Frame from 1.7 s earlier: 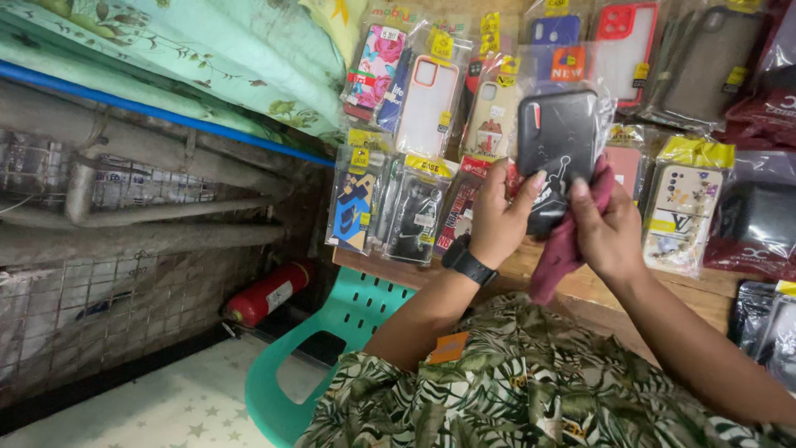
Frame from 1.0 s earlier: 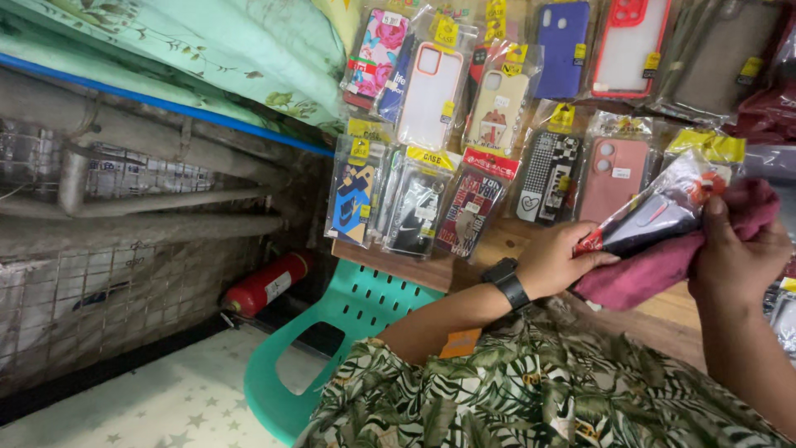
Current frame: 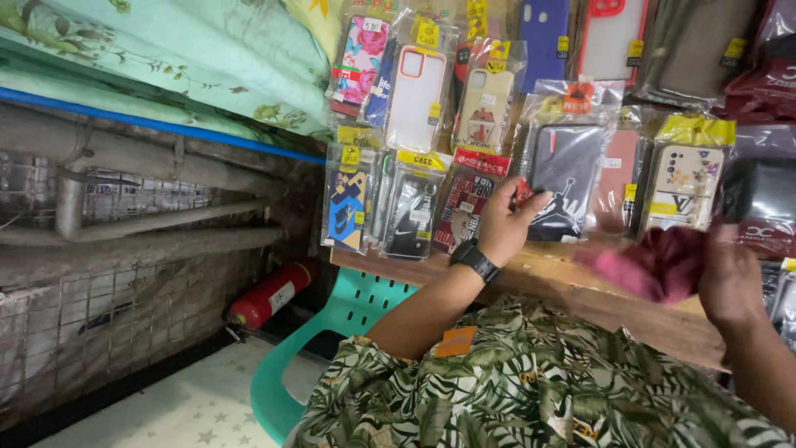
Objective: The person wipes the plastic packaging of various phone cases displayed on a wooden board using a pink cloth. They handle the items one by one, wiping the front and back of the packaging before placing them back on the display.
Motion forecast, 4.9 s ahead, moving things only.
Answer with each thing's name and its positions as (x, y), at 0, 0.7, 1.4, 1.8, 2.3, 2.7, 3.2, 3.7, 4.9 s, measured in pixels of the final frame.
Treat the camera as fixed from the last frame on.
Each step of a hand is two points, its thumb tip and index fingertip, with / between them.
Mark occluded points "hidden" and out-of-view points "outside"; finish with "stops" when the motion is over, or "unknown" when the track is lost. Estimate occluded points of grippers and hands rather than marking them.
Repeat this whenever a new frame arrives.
pink cloth: (653, 265) (613, 282) (629, 290) (623, 269) (633, 273) (627, 277) (596, 231) (499, 119) (477, 279)
packaged black Jordan phone case: (563, 174) (649, 194) (675, 202) (667, 174) (671, 182) (659, 188) (617, 124) (488, 31) (487, 47)
packaged cream phone case with drink print: (484, 108) (484, 108) (496, 84) (500, 62) (501, 58) (489, 46) (408, 88) (374, 89) (429, 218)
packaged red and black phone case: (463, 65) (463, 65) (463, 65) hidden hidden hidden hidden hidden (456, 181)
packaged clear phone case with pink rim: (415, 98) (415, 98) (415, 98) (434, 82) (448, 66) (422, 76) hidden hidden hidden
left hand: (550, 199)/(535, 197) (518, 175)/(501, 150) (506, 123)/(456, 94) (512, 86)/(478, 80) (514, 73)/(485, 75) (496, 69)/(483, 57) (416, 103)/(391, 86) (390, 99)/(379, 87) (439, 225)/(441, 213)
right hand: (703, 229)/(674, 248) (635, 247)/(646, 229) (657, 257)/(669, 241) (652, 236)/(661, 221) (659, 242)/(665, 224) (649, 247)/(657, 233) (611, 189)/(631, 163) (502, 68)/(527, 22) (477, 248)/(489, 221)

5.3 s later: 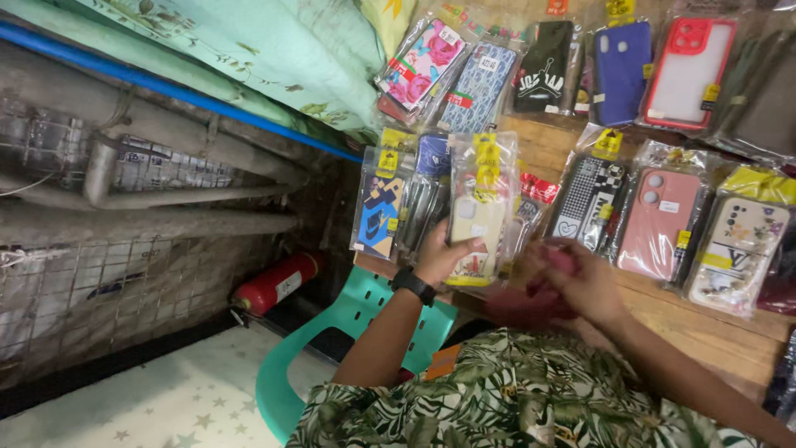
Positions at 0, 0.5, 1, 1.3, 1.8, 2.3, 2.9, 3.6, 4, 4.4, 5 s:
pink cloth: (535, 289) (536, 291) (588, 271) (588, 264) (600, 262) (748, 214) (577, 302) (713, 263) (634, 282) (642, 287) (673, 287)
packaged cream phone case with drink print: (478, 230) (493, 236) (476, 212) (504, 197) (595, 164) (569, 187) (565, 189) (601, 237) (629, 236) (631, 247) (628, 255)
packaged red and black phone case: (520, 224) (528, 237) (524, 247) stops
left hand: (478, 239)/(475, 220) (496, 249)/(468, 229) (480, 237)/(476, 228) (506, 214)/(524, 195) (575, 198)/(605, 174) (549, 166)/(561, 143) (550, 184)/(548, 163) (585, 220)/(589, 206) (608, 212)/(597, 215) (617, 240)/(635, 211) (622, 227)/(617, 221)
right hand: (541, 262)/(548, 238) (550, 262)/(547, 248) (622, 243)/(614, 232) (602, 267)/(607, 221) (590, 238)/(606, 185) (784, 179)/(731, 156) (600, 251)/(594, 238) (731, 224)/(718, 218) (672, 228)/(658, 238) (682, 231)/(681, 218) (650, 266)/(673, 250)

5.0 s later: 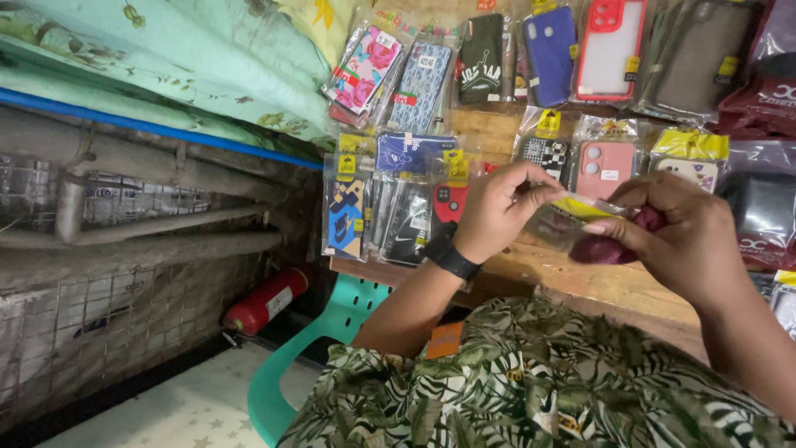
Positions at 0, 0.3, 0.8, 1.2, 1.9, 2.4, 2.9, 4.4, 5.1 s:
pink cloth: (612, 243) (667, 235) (570, 226) (585, 238) (490, 288) stops
packaged cream phone case with drink print: (572, 219) (557, 220) (538, 257) (553, 206) (538, 188) (559, 230) (557, 235) (564, 267) (562, 279)
left hand: (561, 192)/(555, 188) (551, 172)/(542, 172) (580, 184)/(568, 165) (555, 133)/(538, 128) (582, 240)/(584, 224) (589, 221)/(582, 174) (582, 205)/(552, 186) (598, 246)/(595, 229) (585, 224)/(577, 213)
right hand: (595, 227)/(615, 209) (666, 207)/(688, 178) (569, 209)/(598, 195) (588, 217)/(591, 195) (610, 199)/(585, 209) (616, 226)/(612, 204) (623, 238)/(637, 193) (625, 235)/(621, 228) (625, 219)/(611, 220)

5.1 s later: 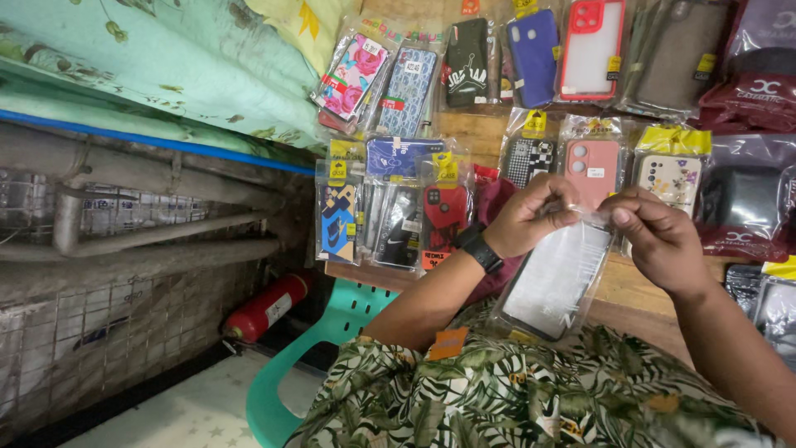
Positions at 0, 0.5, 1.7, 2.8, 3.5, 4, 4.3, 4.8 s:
pink cloth: (491, 230) (491, 230) (491, 230) (491, 230) (491, 230) (491, 230) (491, 257) (505, 223)
packaged cream phone case with drink print: (556, 276) (551, 294) (554, 291) (572, 263) (585, 180) (506, 147) (482, 144) (552, 144)
left hand: (577, 220)/(568, 209) (577, 231)/(573, 225) (579, 234)/(579, 182) (535, 182)/(556, 173) (565, 213)/(574, 190) (503, 174)/(504, 155) (474, 166)/(479, 151) (557, 219)/(564, 188)
right hand: (616, 214)/(603, 216) (595, 246)/(591, 248) (609, 253)/(614, 248) (643, 222)/(657, 210) (625, 212)/(654, 171) (578, 250)/(559, 212) (523, 262)/(512, 254) (518, 244)/(511, 204)

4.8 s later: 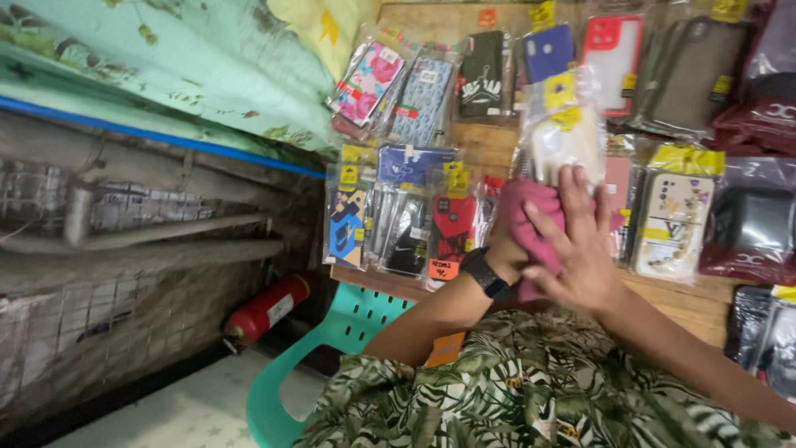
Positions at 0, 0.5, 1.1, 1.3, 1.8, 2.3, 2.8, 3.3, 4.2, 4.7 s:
pink cloth: (532, 230) (578, 200) (635, 163) (723, 163) (761, 272) (733, 265) hidden hidden (610, 269) (491, 207)
packaged cream phone case with drink print: (566, 156) (600, 158) (596, 137) (619, 121) (677, 45) (696, 83) stops
packaged blue phone case with white lettering: (415, 165) (415, 165) (415, 165) (415, 165) (415, 165) (415, 165) (415, 165) (415, 165) (416, 136) (536, 136)
left hand: (568, 230)/(576, 200) (578, 229)/(582, 184) (575, 187)/(563, 140) (585, 158)/(585, 118) (659, 66)/(632, 34) (656, 88)/(644, 47) (456, 212)/(451, 184) (429, 220)/(416, 209) (399, 162)/(389, 151) (548, 227)/(542, 197)
right hand: (527, 252)/(522, 213) (571, 207)/(575, 163) (598, 202)/(615, 172) (707, 198)/(714, 181) (743, 307)/(754, 303) (721, 306)/(737, 294) (695, 153)/(706, 116) (642, 168)/(653, 148) (643, 258)/(638, 239) (529, 208)/(525, 157)

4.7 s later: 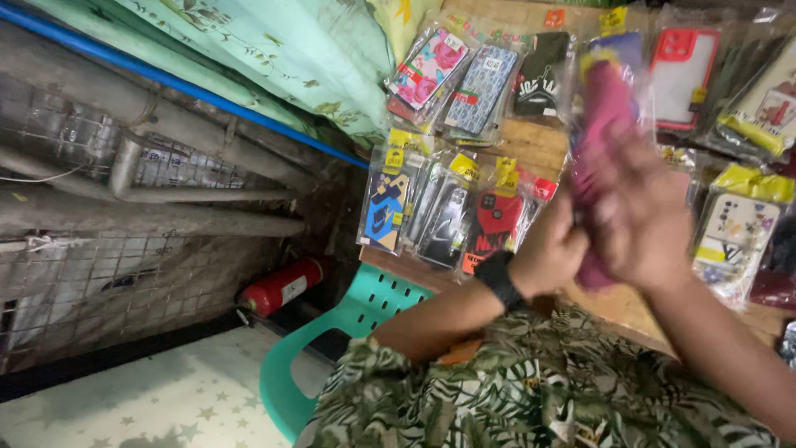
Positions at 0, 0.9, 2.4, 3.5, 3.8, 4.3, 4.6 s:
pink cloth: (602, 168) (675, 210) (794, 214) (724, 214) (688, 159) (688, 169) (732, 189)
packaged blue phone case with white lettering: (609, 124) (602, 238) (592, 252) (569, 191) (677, 220) (683, 228) (636, 257)
left hand: (603, 224)/(601, 193) (593, 268)/(616, 216) (599, 245)/(594, 216) (547, 169)/(539, 137) (646, 232)/(639, 166) (671, 245)/(673, 188) (634, 237)/(621, 199)
right hand: (597, 196)/(597, 144) (669, 188)/(683, 168) (776, 222)/(784, 209) (745, 252)/(729, 236) (684, 225)/(671, 203) (735, 194)/(706, 158) (782, 186)/(743, 198)

